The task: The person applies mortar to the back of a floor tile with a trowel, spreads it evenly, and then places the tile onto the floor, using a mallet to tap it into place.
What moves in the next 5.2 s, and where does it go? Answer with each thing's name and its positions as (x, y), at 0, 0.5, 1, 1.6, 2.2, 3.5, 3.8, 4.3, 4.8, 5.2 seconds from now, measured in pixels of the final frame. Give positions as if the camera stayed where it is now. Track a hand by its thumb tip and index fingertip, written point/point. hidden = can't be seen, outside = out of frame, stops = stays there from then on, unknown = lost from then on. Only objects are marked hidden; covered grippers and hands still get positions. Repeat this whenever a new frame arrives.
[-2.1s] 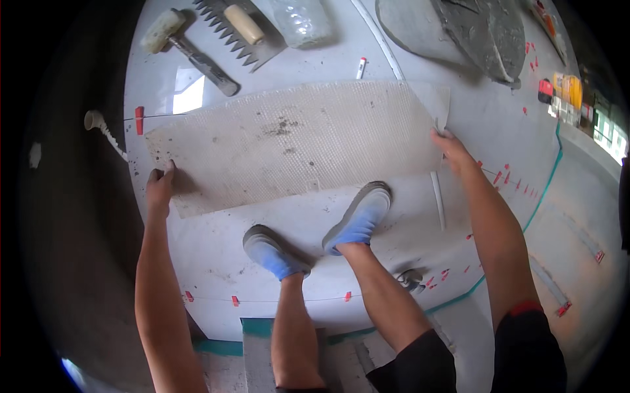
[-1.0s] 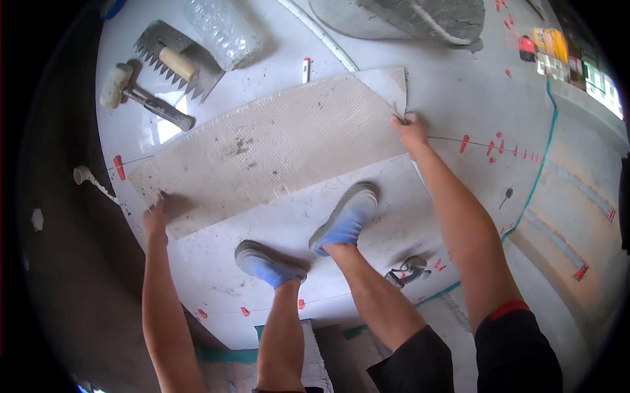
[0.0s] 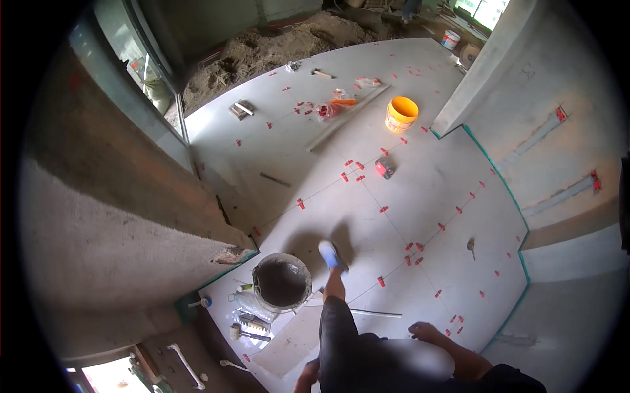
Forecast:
clear bag of red wedges: (326, 111) (326, 111) (326, 111) (326, 111) (331, 110) (348, 247) (378, 307) (421, 358) outside outside
clear clip bag with orange stripe: (343, 98) (343, 98) (343, 98) (343, 98) (343, 98) (326, 213) (340, 288) (424, 371) outside outside
left hand: (324, 360)/(327, 361) (322, 286)/(321, 289) (289, 207)/(291, 211) (345, 153)/(344, 159) (333, 117)/(333, 115) (342, 215)/(342, 223) (377, 295)/(373, 302) (434, 373)/(433, 368) outside outside
right hand: (410, 330)/(410, 330) (452, 275)/(450, 273) (427, 176)/(429, 181) (378, 130)/(380, 126) (372, 112)/(372, 113) (353, 201)/(348, 207) (364, 277)/(362, 285) (416, 366)/(415, 368) outside outside

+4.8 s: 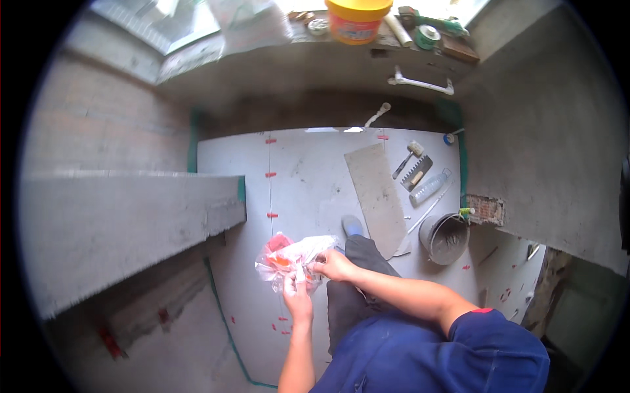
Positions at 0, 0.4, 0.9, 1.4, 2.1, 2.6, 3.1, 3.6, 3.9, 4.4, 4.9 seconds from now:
clear bag of red wedges: (279, 255) (307, 173) (311, 157) (314, 167) stops
clear clip bag with orange stripe: (303, 253) (319, 175) (324, 163) (335, 175) stops
left hand: (298, 273)/(302, 273) (309, 187)/(308, 188) (317, 170)/(315, 171) (300, 144)/(299, 143) (308, 143)/(306, 142) stops
right hand: (310, 267)/(311, 264) (318, 183)/(320, 182) (341, 159)/(342, 155) (388, 132)/(389, 128) (381, 133)/(381, 132) (384, 133)/(383, 132) stops

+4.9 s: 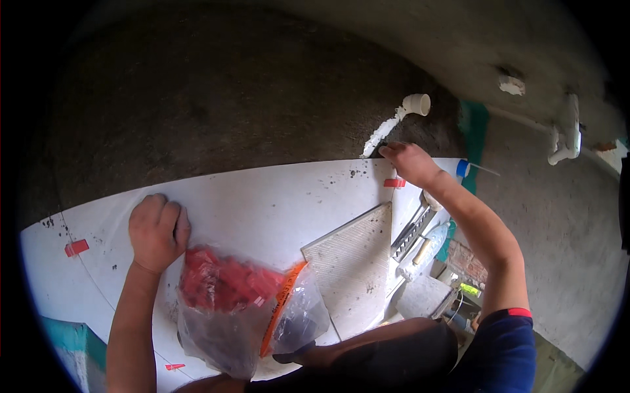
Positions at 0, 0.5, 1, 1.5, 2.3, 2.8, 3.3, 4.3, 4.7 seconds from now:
small clear leveling clip: hidden hidden hidden hidden hidden hidden hidden (297, 155) (272, 158)
left hand: (181, 213)/(175, 213) (180, 210)/(174, 210) (176, 210)/(171, 207) (176, 209)/(170, 204) (175, 207)/(170, 202) (175, 207)/(170, 202) (176, 206)/(171, 201) (184, 212)/(178, 208) (186, 214)/(179, 208)
right hand: (396, 160)/(384, 149) (397, 162)/(387, 155) (393, 160)/(388, 155) (398, 160)/(382, 151) (403, 159)/(387, 152) (398, 160)/(389, 153) (397, 163)/(393, 152) (306, 167)/(301, 151) (290, 176)/(278, 160)

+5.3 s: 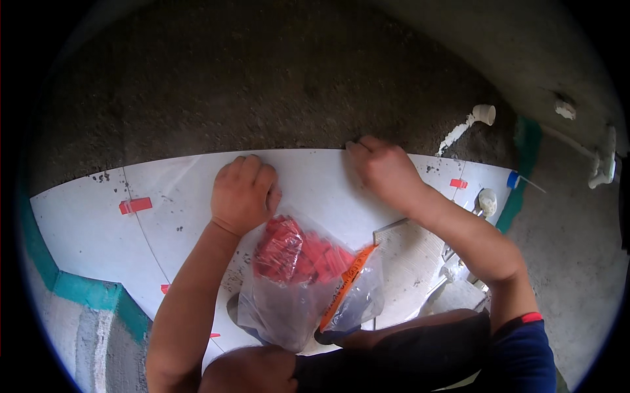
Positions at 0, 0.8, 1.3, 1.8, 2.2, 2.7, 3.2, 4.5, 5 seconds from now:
notched trowel with wooden handle: (464, 241) (464, 241) (464, 241) (475, 256) (484, 270) (452, 195) (429, 158) (304, 54) (311, 54)
small clear leveling clip: (350, 145) (340, 141) (334, 138) (344, 131) (315, 133) hidden hidden hidden hidden
left hand: (271, 186)/(267, 178) (269, 182)/(267, 177) (259, 167)/(255, 165) (345, 143)/(349, 128) (319, 151)/(317, 142) (343, 217)/(332, 188) (324, 96)/(341, 122) (233, 156)/(225, 164) (233, 156)/(225, 164)
right hand: (367, 166)/(359, 156) (367, 151)/(358, 148) (476, 229)/(490, 227) (490, 253)/(487, 252) (503, 260)/(503, 240) (492, 190)/(464, 178) (418, 188)/(436, 126) (291, 76)/(304, 67) (301, 73)/(315, 65)

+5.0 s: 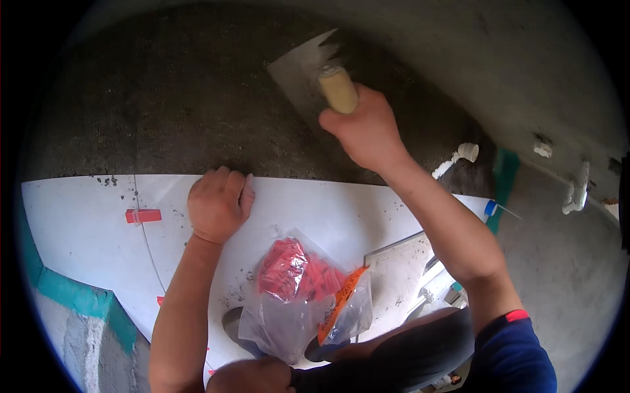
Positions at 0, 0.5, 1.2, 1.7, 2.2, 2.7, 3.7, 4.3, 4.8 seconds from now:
notched trowel with wooden handle: (333, 96) (320, 99) (322, 88) (332, 102) (314, 89) (356, 119) hidden (118, 92) (114, 84)
left hand: (247, 180)/(239, 187) (245, 179)/(237, 186) (244, 178)/(236, 183) (246, 180)/(238, 185) (243, 183)/(236, 190) (253, 190)/(246, 188) (276, 197)/(272, 198) (275, 196)/(274, 191) (275, 197)/(274, 191)
right hand: (323, 114)/(334, 106) (322, 114)/(330, 104) (319, 112)/(330, 102) (317, 115)/(327, 104) (317, 118)/(326, 105) (356, 139)/(365, 109) unknown

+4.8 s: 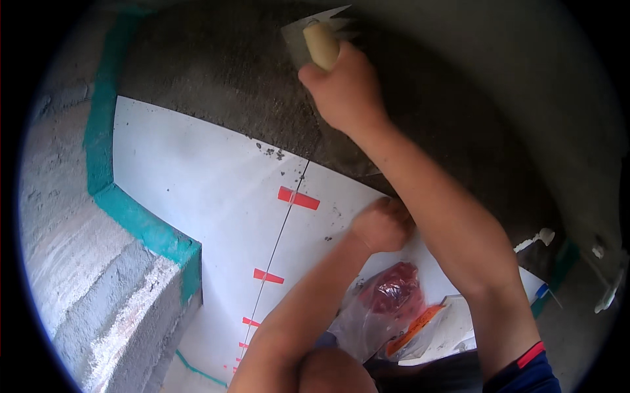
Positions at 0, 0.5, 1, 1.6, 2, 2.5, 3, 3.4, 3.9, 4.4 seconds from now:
notched trowel with wooden handle: (328, 71) (328, 81) (320, 70) (415, 112) (531, 280) (500, 316) (495, 323) stops
left hand: (410, 224)/(408, 219) (409, 226)/(409, 220) (406, 223)/(407, 217) (402, 218)/(394, 219) (391, 205)/(385, 202) (402, 284)/(405, 272) (378, 249)/(391, 237) (412, 230)/(416, 220) (460, 218)/(467, 214) (459, 219)/(459, 217)
right hand: (304, 65)/(322, 55) (302, 78)/(323, 63) (301, 81)/(318, 68) (400, 140)/(422, 80) (531, 287)/(542, 260) (509, 314)/(513, 308) (500, 320)/(510, 316) (475, 313)/(486, 301) (460, 319)/(468, 309) (455, 325)/(459, 317)

